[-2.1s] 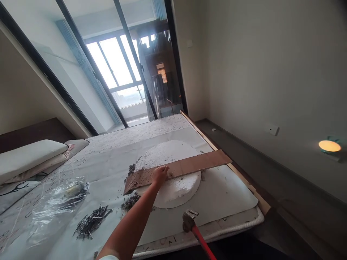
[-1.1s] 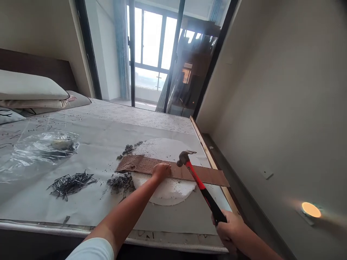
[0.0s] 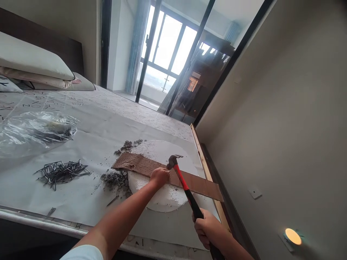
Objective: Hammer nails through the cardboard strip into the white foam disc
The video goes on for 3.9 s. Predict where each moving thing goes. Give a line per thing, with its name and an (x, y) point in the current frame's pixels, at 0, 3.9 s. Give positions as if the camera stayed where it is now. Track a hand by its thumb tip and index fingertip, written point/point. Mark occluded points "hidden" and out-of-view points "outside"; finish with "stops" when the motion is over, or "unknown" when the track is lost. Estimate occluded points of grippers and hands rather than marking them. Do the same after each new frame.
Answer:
claw hammer with red and black handle: (187, 191) (208, 211)
right hand: (197, 226)/(196, 218) (213, 249)/(213, 245)

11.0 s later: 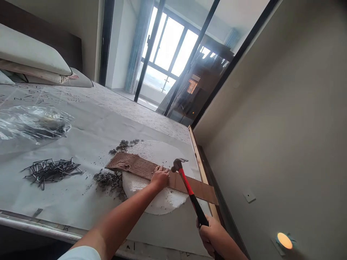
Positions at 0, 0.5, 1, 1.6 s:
claw hammer with red and black handle: (192, 196) (189, 197) (157, 248) (147, 229)
metal nail: (167, 171) (162, 162) (135, 175) hidden
left hand: (169, 175)/(171, 174) (163, 163)/(167, 160) (138, 170)/(137, 178) (146, 181)/(149, 174)
right hand: (201, 231)/(199, 224) (195, 238)/(194, 230) outside (169, 230)/(167, 225)

